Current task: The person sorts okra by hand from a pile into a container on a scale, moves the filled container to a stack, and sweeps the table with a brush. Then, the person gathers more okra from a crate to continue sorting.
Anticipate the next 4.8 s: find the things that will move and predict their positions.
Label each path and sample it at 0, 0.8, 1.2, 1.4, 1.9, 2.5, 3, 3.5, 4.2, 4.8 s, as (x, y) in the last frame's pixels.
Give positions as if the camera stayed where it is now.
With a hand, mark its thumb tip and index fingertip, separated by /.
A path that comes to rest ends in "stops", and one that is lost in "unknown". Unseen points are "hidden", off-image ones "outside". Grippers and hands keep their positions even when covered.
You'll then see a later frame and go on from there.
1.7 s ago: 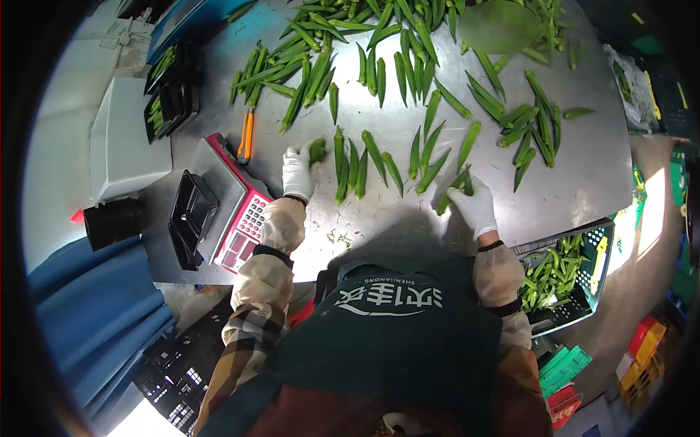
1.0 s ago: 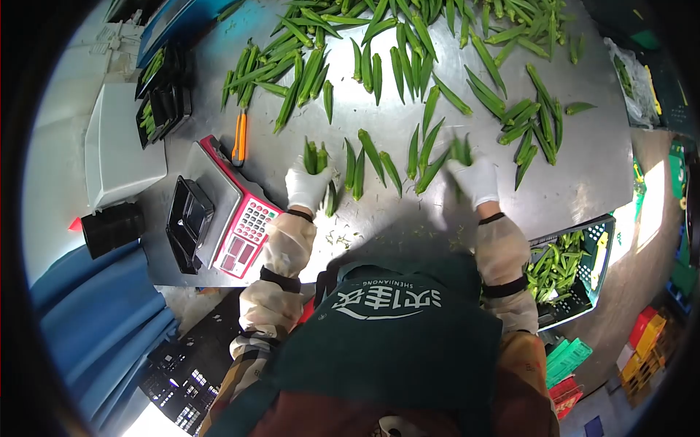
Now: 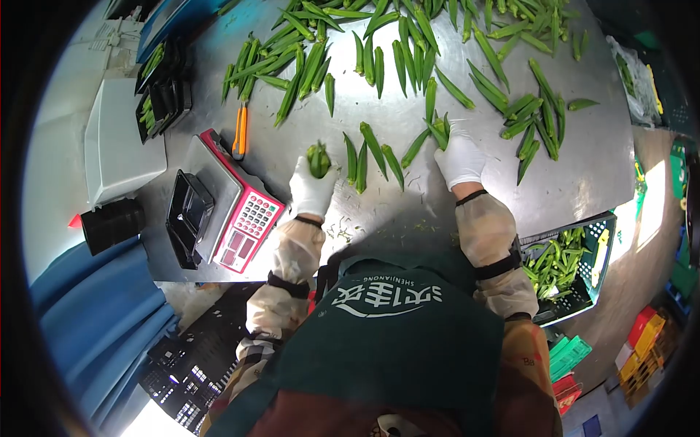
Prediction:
black plastic tray: (190, 205) (190, 205) (190, 205) (190, 205) (190, 205) (190, 205) (190, 205) (190, 210) (171, 156) (177, 149)
bunch of okra: (318, 161) (346, 135) (377, 154) (398, 200) (335, 208) (178, 217) (182, 220) (182, 220) (168, 160) (178, 149)
left hand: (332, 166)/(316, 161) (363, 150)/(338, 135) (388, 158)/(386, 144) (377, 192)/(396, 180) (283, 195)/(324, 187) (141, 205)/(166, 195) (137, 263)/(148, 249) (184, 250)/(188, 244) (158, 183)/(162, 179) (164, 211)/(162, 209)
right hand: (441, 148)/(451, 135) (482, 215)/(484, 183) (489, 225)/(479, 208) (412, 202)/(402, 191) (337, 209)/(325, 205) (155, 220)/(172, 210) (383, 198)/(374, 193) (401, 207)/(396, 205) (405, 195)/(398, 197) (385, 187)/(377, 190)

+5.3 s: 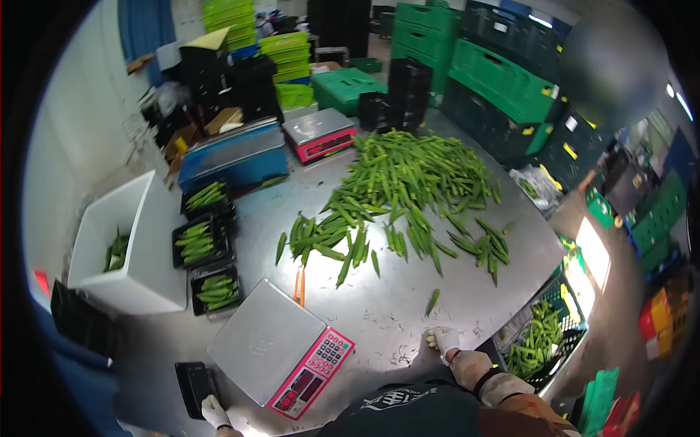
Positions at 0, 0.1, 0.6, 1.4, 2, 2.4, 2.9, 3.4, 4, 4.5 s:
black plastic tray: (197, 388) (196, 387) (200, 382) (275, 337) stops
short okra pod: (432, 302) (432, 302) (432, 302) (430, 301) (520, 248) (509, 228) stops
cluster of loose okra: (319, 240) (319, 240) (319, 240) (319, 240) (319, 240) (319, 240) (319, 240) (319, 240) (321, 242) (374, 241)
cluster of loose okra: (485, 245) (485, 245) (485, 245) (485, 245) (485, 245) (478, 244) (467, 248) (457, 252) stops
cluster of loose okra: (413, 238) (413, 238) (413, 238) (413, 238) (413, 238) (417, 234) (415, 268) (416, 271) stops
left hand: (211, 397)/(213, 399) (211, 393)/(210, 396) (204, 385)/(197, 387) (355, 326)/(351, 311) (415, 236)/(406, 225) (430, 241)/(433, 222) (426, 289)/(426, 269) (426, 289)/(424, 273) (307, 252)/(284, 248) (366, 219)/(350, 213)
right hand: (435, 329)/(429, 333) (436, 328)/(430, 332) (433, 329)/(429, 333) (433, 296)/(440, 290) (517, 241)/(516, 242) (492, 239)/(494, 235) (480, 259)/(482, 255) (459, 276)/(463, 276) (500, 263)/(498, 262) (492, 249)/(494, 249)

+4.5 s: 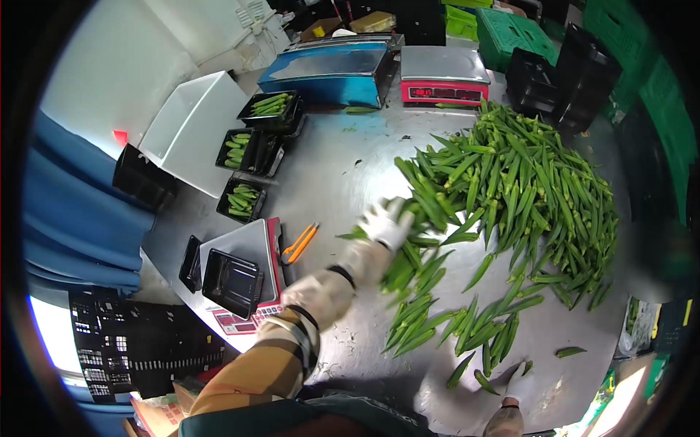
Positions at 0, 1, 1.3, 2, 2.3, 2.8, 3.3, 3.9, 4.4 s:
orange utility knife: (300, 244) (429, 305) (424, 318) (431, 308) (346, 317) (308, 327) stops
cluster of loose okra: (405, 251) (462, 340) (450, 352) hidden hidden hidden hidden hidden hidden
left hand: (413, 220)/(401, 200) (449, 337)/(443, 303) (373, 327)/(371, 307) (414, 322)/(413, 313) (342, 336)/(338, 322) (319, 346)/(303, 332) (313, 345)/(301, 334) (309, 340)/(306, 330) (316, 339)/(315, 330)
right hand: (524, 363)/(528, 364) (524, 363)/(530, 363) (522, 363)/(530, 361) (505, 377)/(514, 370) (503, 377)/(515, 370) (483, 392)/(491, 385) outside outside outside

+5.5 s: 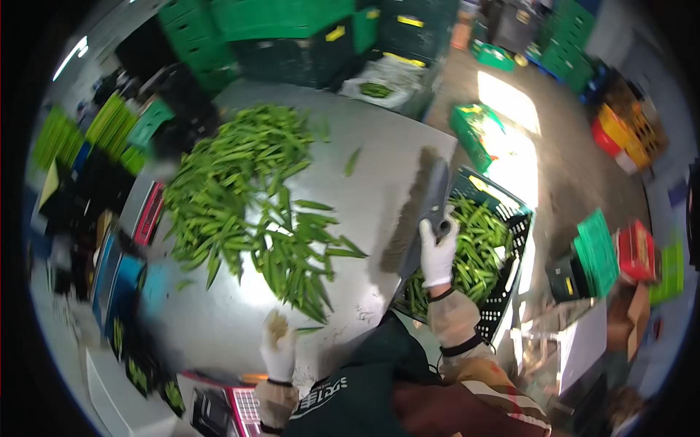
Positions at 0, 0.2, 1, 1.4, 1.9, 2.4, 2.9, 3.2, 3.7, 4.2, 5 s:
gray brush head: (419, 213) (310, 253) (138, 308) (147, 296) (152, 270) (185, 272) (157, 306) (204, 295) (354, 255) (408, 181) (409, 178)
black plastic tray: (212, 412) (212, 412) (212, 412) (212, 412) (212, 412) (212, 412) (212, 412) (212, 412) (203, 394) (198, 398) (206, 412)
left hand: (294, 329)/(277, 310) (315, 344)/(273, 314) (141, 332)/(133, 329) (152, 312)/(139, 308) (146, 294)/(139, 284) (176, 295)/(166, 282) (140, 327)/(139, 320) (203, 360)/(184, 343) (208, 406)/(191, 388) (219, 420)/(213, 416) (279, 352)/(270, 338)
right hand: (425, 224)/(439, 214) (302, 295)/(308, 276) (280, 350)/(275, 340) (267, 336)/(274, 335) (266, 332)/(272, 333) (267, 330)/(272, 330) (269, 330)/(274, 327) (216, 348)/(210, 321) (352, 274)/(356, 263) (400, 195)/(417, 174) (360, 250)/(357, 239)

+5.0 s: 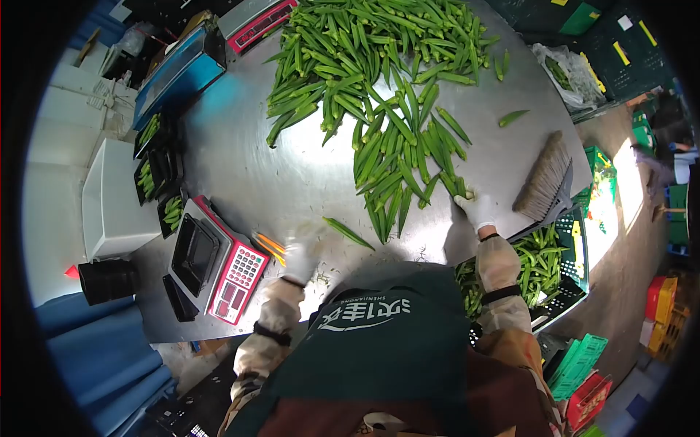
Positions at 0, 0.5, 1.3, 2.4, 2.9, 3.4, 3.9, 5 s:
bunch of okra: (459, 190) (420, 171) (452, 186) (406, 195) (379, 188) (353, 219) (291, 232) (192, 258)
long okra pod: (348, 233) (350, 190) hidden hidden hidden hidden hidden hidden
left hand: (321, 245)/(323, 226) (346, 200)/(344, 183) (383, 197)/(375, 181) (365, 215)/(354, 200) (380, 244)/(366, 228) (341, 231)/(347, 218) (292, 243)/(283, 217) (164, 299)/(160, 291)
right hand: (460, 199)/(464, 187) (416, 178)/(420, 161) (452, 194)/(461, 183) (406, 207)/(421, 191) (382, 206)/(397, 179) (357, 216)/(358, 207) (288, 265)/(289, 224) (465, 201)/(462, 195)

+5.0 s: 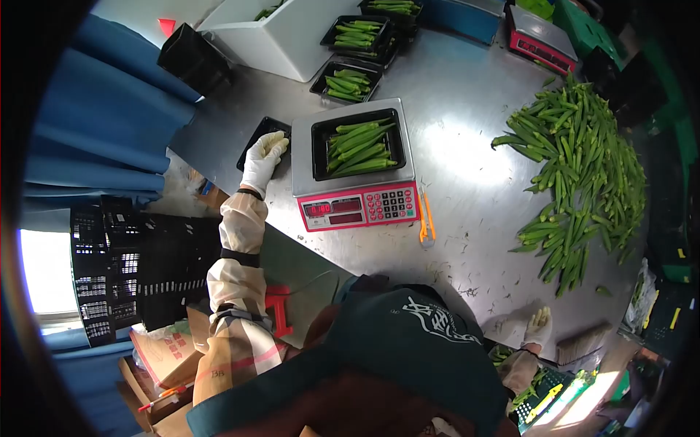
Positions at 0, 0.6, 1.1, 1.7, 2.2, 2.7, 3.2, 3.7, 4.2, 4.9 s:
black plastic tray: (358, 144) (361, 144) (341, 80) stops
black plastic tray: (264, 147) (264, 147) (264, 147) (266, 147) (254, 146) (279, 154) (398, 153) (419, 168) stops
bunch of okra: (360, 147) (362, 145) (340, 80) stops
cluster of loose okra: (558, 246) (558, 246) (558, 246) (558, 246) (558, 246) (558, 246) (558, 246) (550, 244) (536, 253) (523, 255)
left hand: (281, 144)/(282, 133) (319, 154)/(317, 145) (309, 81)/(311, 79) (271, 145)/(271, 149) (260, 160)/(254, 155) (281, 132)/(278, 124) (447, 181)/(464, 156) (542, 245)/(562, 228) (511, 270)/(529, 240) (505, 247)/(512, 222)
right hand: (551, 314)/(549, 308) (534, 308)/(540, 303) (526, 310)/(532, 308) (521, 309)/(525, 309) (518, 310)/(524, 306) (517, 309)/(522, 305) (577, 288)/(584, 283) (550, 254)/(571, 237) (564, 293)/(577, 283) (585, 315)/(592, 316)

